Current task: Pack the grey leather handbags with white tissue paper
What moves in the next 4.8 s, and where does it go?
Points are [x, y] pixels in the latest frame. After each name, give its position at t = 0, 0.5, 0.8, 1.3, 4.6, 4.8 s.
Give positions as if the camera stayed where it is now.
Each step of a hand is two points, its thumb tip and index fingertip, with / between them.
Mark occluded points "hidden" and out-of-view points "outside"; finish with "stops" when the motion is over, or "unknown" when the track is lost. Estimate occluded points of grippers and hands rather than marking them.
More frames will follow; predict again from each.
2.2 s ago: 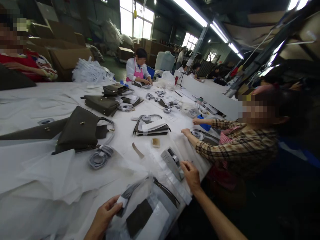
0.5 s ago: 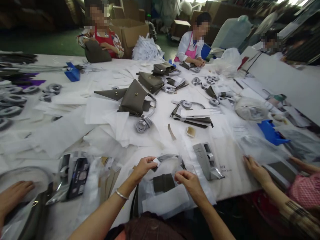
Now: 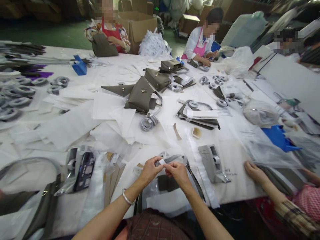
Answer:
grey leather handbag wrapped in tissue, with coiled strap: [167, 190] [167, 186] [166, 184] [166, 183] [178, 157] [178, 157]
left hand: [162, 166]/[164, 161] [160, 160]/[163, 161] [160, 158]/[162, 158] [156, 160]/[159, 148] unknown
right hand: [164, 163]/[166, 169] [165, 165]/[168, 171] [163, 158]/[156, 152] [185, 165]/[186, 156] [221, 140]/[221, 141] [215, 130]/[213, 132]

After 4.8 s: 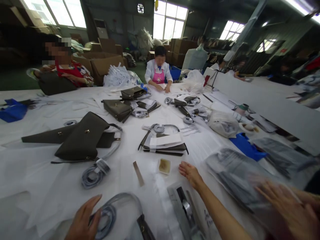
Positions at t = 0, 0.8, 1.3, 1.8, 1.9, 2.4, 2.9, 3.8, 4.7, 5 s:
grey leather handbag wrapped in tissue, with strap and tag: [163, 142] [162, 138] [160, 128] [135, 108] [132, 110] [121, 129] [110, 122] [138, 158] [143, 158] [141, 156]
translucent white wrapping strip: hidden hidden hidden [162, 196] [162, 196] [162, 196] [158, 189] [161, 148] [146, 147] [147, 145]
left hand: [99, 210]/[102, 197] [170, 147]/[171, 136] [162, 133]/[160, 125] [135, 122]/[125, 111] [131, 126]/[121, 115] [122, 139]/[111, 134] [111, 136]/[98, 129] [149, 160]/[151, 156] [155, 161]/[154, 158] [152, 160]/[153, 153]
right hand: [182, 162]/[182, 162] [182, 145]/[180, 143] [172, 136]/[170, 134] [156, 170]/[155, 172] [157, 168]/[154, 165] [159, 165]/[157, 167] [155, 156]/[155, 157] [162, 136]/[162, 135] [147, 142]/[150, 143] [152, 160]/[154, 163]

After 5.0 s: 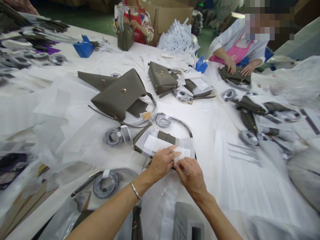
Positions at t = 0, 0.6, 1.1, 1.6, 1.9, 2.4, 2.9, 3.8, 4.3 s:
small plastic tray with yellow sponge: [188, 182] [190, 184] [197, 185] [204, 186] stops
translucent white wrapping strip: [184, 148] [186, 148] [186, 148] [186, 148] [184, 150] [179, 166] [177, 165] [187, 144] [190, 153]
left hand: [175, 160]/[181, 154] [177, 163]/[182, 159] [173, 160]/[180, 154] [171, 159]/[180, 155] [170, 159]/[179, 159] [178, 164]/[180, 164] [177, 164]/[175, 166] [173, 154]/[174, 143] [180, 168]/[180, 157]
right hand: [177, 164]/[178, 169] [195, 178]/[192, 174] [188, 181]/[186, 177] [186, 178]/[180, 177] [186, 173]/[182, 176] [179, 184]/[177, 186] [177, 181]/[176, 185] [180, 152]/[181, 156] [180, 151]/[182, 152]

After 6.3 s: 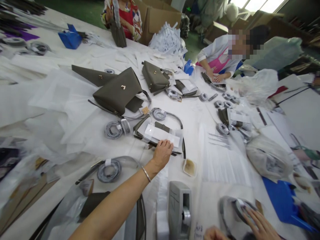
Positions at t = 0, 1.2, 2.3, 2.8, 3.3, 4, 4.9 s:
grey leather handbag wrapped in tissue, with coiled strap: [98, 212] [98, 212] [98, 212] [98, 212] [98, 212] [102, 221] [172, 140]
grey leather handbag wrapped in tissue, with strap and tag: [160, 135] [159, 136] [158, 135] [161, 137] [161, 139] [178, 149] [178, 149]
translucent white wrapping strip: [175, 138] [174, 141] [174, 138] [175, 139] [170, 144] [165, 145] hidden
left hand: [170, 150]/[173, 144] [170, 149]/[173, 143] [170, 149]/[173, 144] [168, 151]/[173, 145] [131, 154]/[136, 146] [58, 230]/[70, 201] [147, 132]/[145, 116]
right hand: [225, 219]/[224, 215] [171, 141]/[172, 138] [163, 129]/[163, 122] [182, 131]/[179, 127] [176, 136]/[175, 135] [128, 219]/[137, 209] [197, 144]/[199, 141]

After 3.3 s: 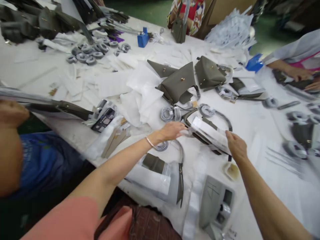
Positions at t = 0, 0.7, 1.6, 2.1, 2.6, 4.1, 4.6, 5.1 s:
grey leather handbag wrapped in tissue, with coiled strap: [151, 171] [151, 172] [227, 133] [219, 133] [241, 135] stops
grey leather handbag wrapped in tissue, with strap and tag: [207, 132] [227, 147] stops
left hand: [181, 135]/[185, 130] [132, 162]/[134, 151] [203, 120]/[201, 106] [200, 116]/[194, 114] [210, 126]/[213, 118] [150, 180]/[149, 179] unknown
right hand: [226, 133]/[223, 133] [173, 180]/[176, 179] [258, 147]/[257, 146] [238, 139]/[231, 142] [294, 153]/[298, 152] [207, 164]/[207, 158] [208, 156]/[214, 155] [203, 180]/[201, 172]

